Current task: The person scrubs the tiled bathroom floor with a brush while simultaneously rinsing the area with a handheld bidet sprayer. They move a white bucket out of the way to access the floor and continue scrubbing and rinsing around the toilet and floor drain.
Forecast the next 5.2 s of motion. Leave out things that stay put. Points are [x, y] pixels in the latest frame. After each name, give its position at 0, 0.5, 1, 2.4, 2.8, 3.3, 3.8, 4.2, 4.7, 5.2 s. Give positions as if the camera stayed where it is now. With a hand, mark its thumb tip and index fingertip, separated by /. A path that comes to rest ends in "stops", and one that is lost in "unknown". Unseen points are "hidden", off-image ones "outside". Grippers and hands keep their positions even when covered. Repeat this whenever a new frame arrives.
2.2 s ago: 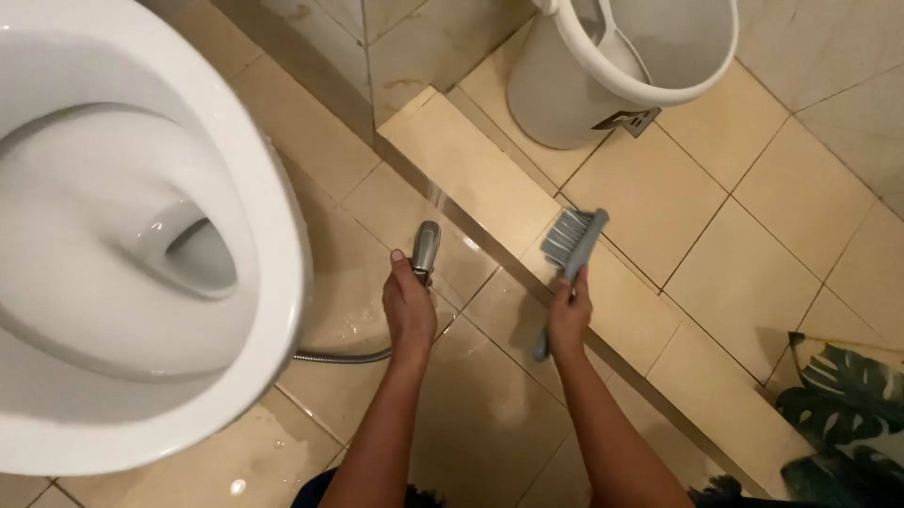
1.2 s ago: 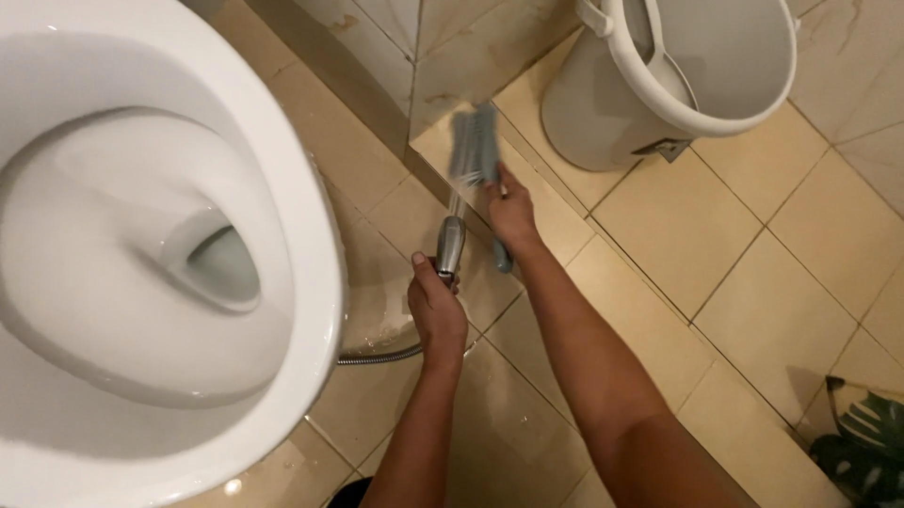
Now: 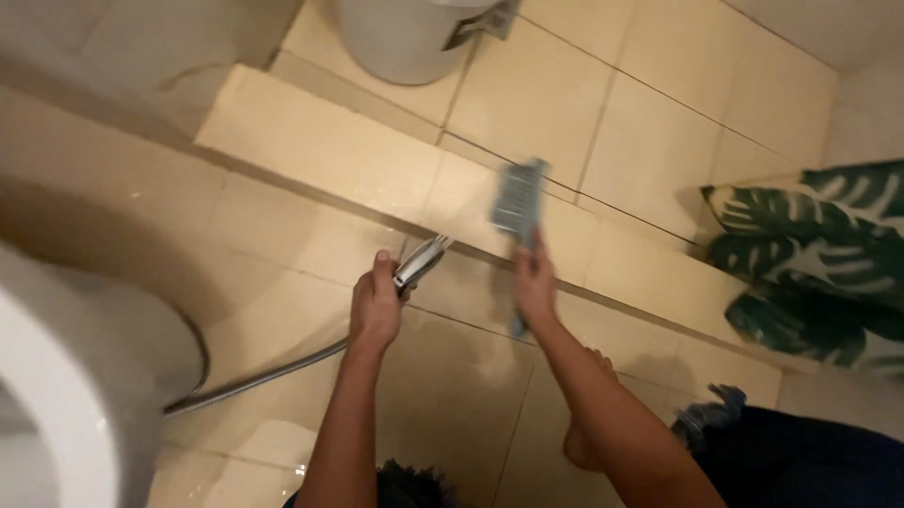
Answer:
gray-blue scrub brush: [525, 220] [555, 249] [520, 231] [525, 150] [537, 131] [533, 132] [469, 134] [560, 96] [493, 107] [496, 109]
chrome bidet sprayer with hose: [418, 264] [432, 277] [388, 257] [414, 243] [412, 250] [387, 285] [418, 221] [416, 218] [423, 220] [425, 231]
left hand: [380, 254]/[413, 283] [401, 258]/[426, 291] [357, 249]/[392, 266] [379, 236]/[411, 261] [375, 247]/[409, 257] [352, 284]/[392, 310] [393, 225]/[416, 235] [390, 222]/[415, 232] [397, 219]/[418, 235] [400, 231]/[420, 246]
right hand: [523, 251]/[536, 227] [538, 290]/[565, 260] [652, 216]/[688, 197] [503, 184]/[522, 178] [548, 144]/[551, 127] [566, 107]/[530, 95] [494, 146]/[494, 150] [572, 115]/[569, 112] [517, 121]/[510, 115] [519, 123]/[511, 120]

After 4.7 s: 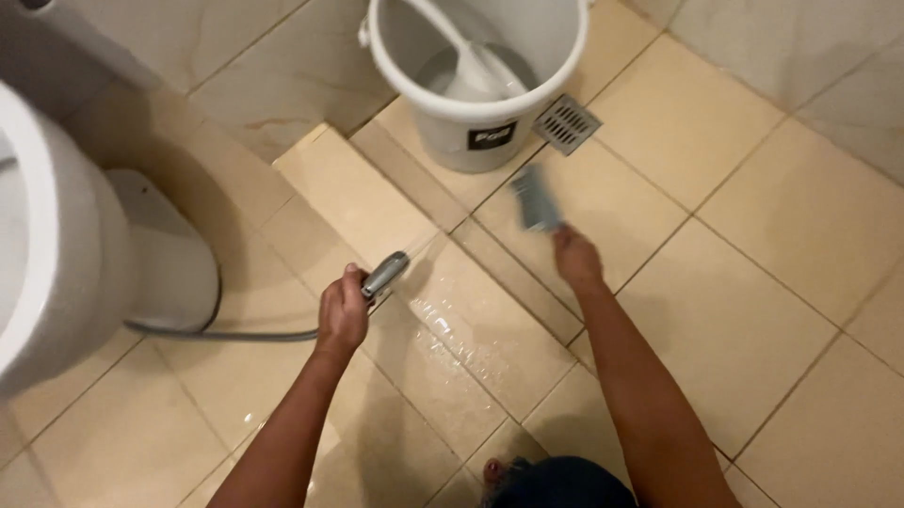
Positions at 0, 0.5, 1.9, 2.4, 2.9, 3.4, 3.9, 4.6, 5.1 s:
gray-blue scrub brush: [544, 212] [545, 215] [651, 304] [615, 281] [555, 277] [588, 273] [436, 208] [550, 202] [564, 175]
chrome bidet sprayer with hose: [383, 277] [383, 287] [391, 287] [373, 278] [369, 296] [328, 275] [331, 263] [386, 283] [384, 274]
left hand: [350, 265]/[379, 289] [351, 276]/[378, 300] [366, 270]/[393, 313] [343, 264]/[382, 295] [339, 288]/[376, 307] [296, 278]/[343, 287] [300, 269]/[347, 281] [353, 278]/[389, 306] [353, 263]/[387, 292]
right hand: [557, 231]/[559, 224] [557, 233]/[559, 229] [674, 344]/[680, 336] [635, 316]/[633, 310] [578, 294]/[581, 289] [594, 298]/[612, 283] [473, 234]/[468, 202] [557, 233]/[564, 220] [568, 210]/[577, 192]

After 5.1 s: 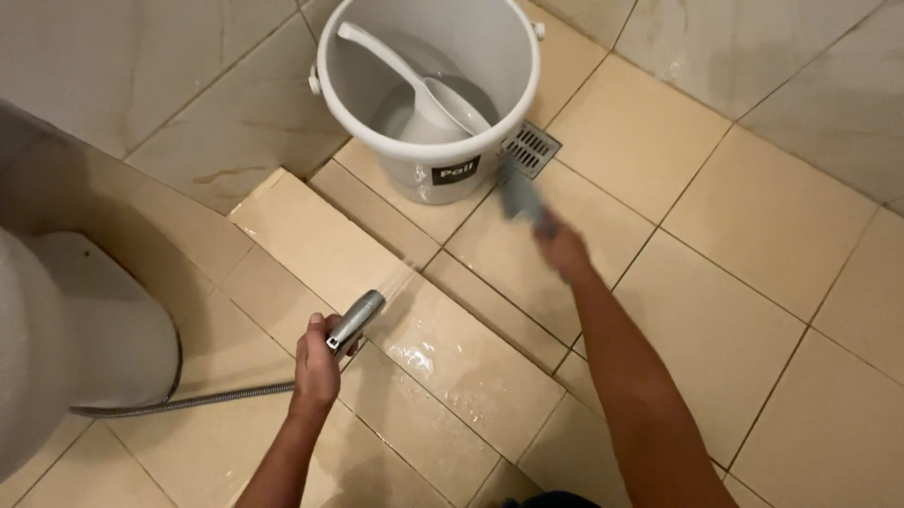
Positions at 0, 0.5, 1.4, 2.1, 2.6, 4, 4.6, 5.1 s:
gray-blue scrub brush: [528, 203] [532, 146] [502, 293] [502, 293] [502, 293] [558, 154] [436, 231] [468, 234]
chrome bidet sprayer with hose: [355, 322] [350, 315] [339, 342] [355, 323] [338, 296] [334, 295] [351, 294] [346, 308]
white bucket with dipper: [428, 89] [428, 89] [428, 79] [782, 220] [887, 393] stops
left hand: [320, 315]/[360, 340] [316, 306]/[345, 340] [301, 342]/[343, 366] [317, 320]/[356, 339] [303, 295]/[347, 311] [297, 297]/[341, 315] [310, 292]/[350, 311] [306, 308]/[348, 327]
right hand: [536, 230]/[544, 211] [545, 187]/[555, 162] [505, 109]/[510, 99] [849, 305]/[870, 302] [601, 336]/[607, 316] [573, 192]/[588, 178] [524, 279]/[519, 250] [540, 252]/[544, 233]

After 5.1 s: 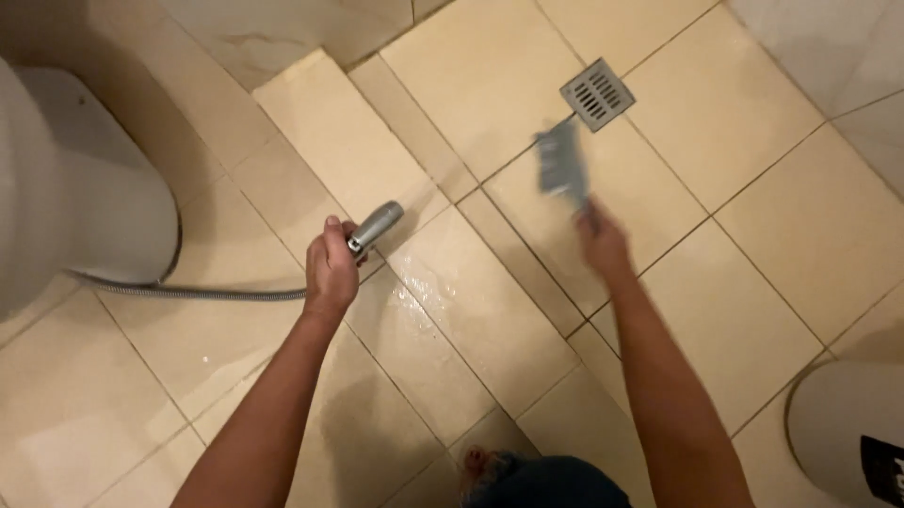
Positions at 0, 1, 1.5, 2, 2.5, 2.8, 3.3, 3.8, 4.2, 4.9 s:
gray-blue scrub brush: [569, 178] [570, 220] [532, 249] [396, 97] [371, 62] [333, 51] [75, 49] outside outside outside
chrome bidet sprayer with hose: [373, 229] [333, 199] [282, 179] [292, 150] [247, 147] [226, 134] [246, 124] [285, 117] [327, 116] [347, 156]
left hand: [332, 219]/[370, 250] [292, 198]/[339, 222] [232, 182]/[294, 203] [245, 137]/[308, 178] [201, 133]/[268, 179] [179, 121]/[239, 166] [198, 114]/[251, 160] [240, 105]/[286, 148] [329, 134]/[318, 133] [306, 144]/[339, 180]
right hand: [580, 216]/[587, 197] [567, 238]/[578, 221] [599, 264]/[601, 258] [430, 156]/[437, 135] [443, 147]/[447, 112] [466, 159]/[473, 120] [389, 205]/[373, 173] [381, 151]/[407, 124] [572, 127]/[602, 89] [647, 162]/[658, 158]

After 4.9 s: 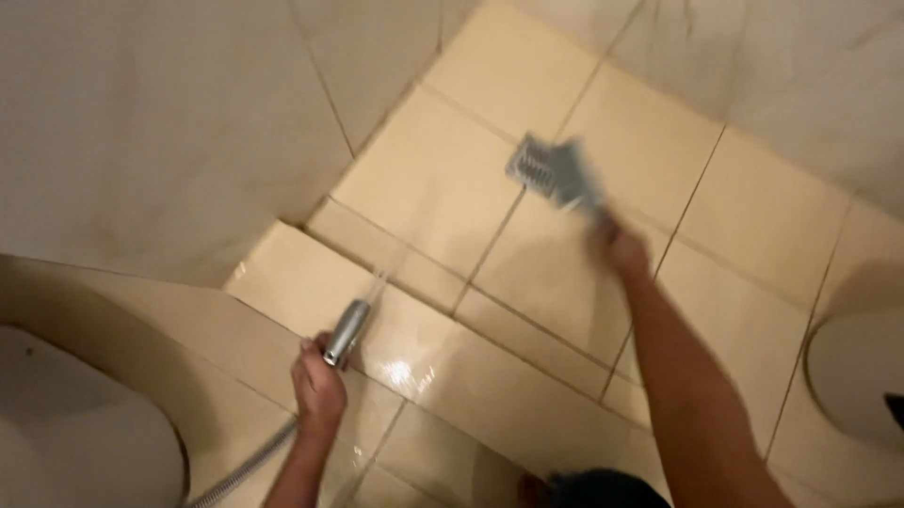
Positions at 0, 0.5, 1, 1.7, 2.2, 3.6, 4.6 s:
gray-blue scrub brush: [579, 185] [555, 169] [563, 205] [653, 348] [659, 223] [716, 278] [559, 350]
chrome bidet sprayer with hose: [346, 333] [330, 317] [322, 320] [304, 323] [345, 320] [411, 353] [395, 362]
left hand: [306, 341]/[345, 358] [296, 328]/[335, 335] [289, 328]/[335, 340] [271, 339]/[303, 335] [309, 328]/[354, 333] [377, 345]/[403, 389] [359, 359]/[388, 370]
right hand: [603, 224]/[607, 213] [553, 210]/[566, 190] [569, 250]/[577, 228] [692, 407]/[688, 381] [647, 266]/[667, 248] [700, 317]/[713, 313] [612, 384]/[593, 350]

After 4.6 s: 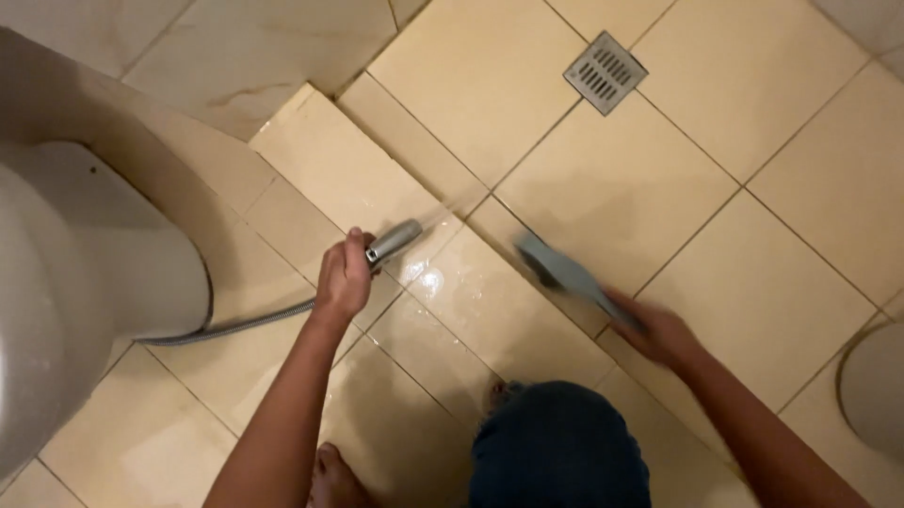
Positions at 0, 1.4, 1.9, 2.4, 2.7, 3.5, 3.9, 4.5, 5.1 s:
gray-blue scrub brush: [571, 278] [578, 72] [655, 158] [569, 194] [608, 152] [560, 33] [625, 100] [564, 122] [694, 377]
chrome bidet sprayer with hose: [391, 244] [373, 185] [428, 223] [414, 197] [436, 214] [380, 144] [411, 218] [434, 245] [439, 268]
left hand: [354, 230]/[385, 251] [337, 184]/[362, 194] [395, 218]/[413, 226] [377, 194]/[397, 206] [405, 205]/[419, 223] [341, 146]/[369, 158] [379, 204]/[401, 239] [400, 232]/[422, 266] [410, 248]/[432, 266]
right hand: [616, 323]/[607, 286] [567, 127]/[588, 103] [636, 208]/[648, 196] [591, 251]/[597, 221] [617, 211]/[628, 184] [568, 79]/[575, 58] [622, 165]/[638, 140] [551, 178]/[569, 151] [736, 440]/[738, 411]

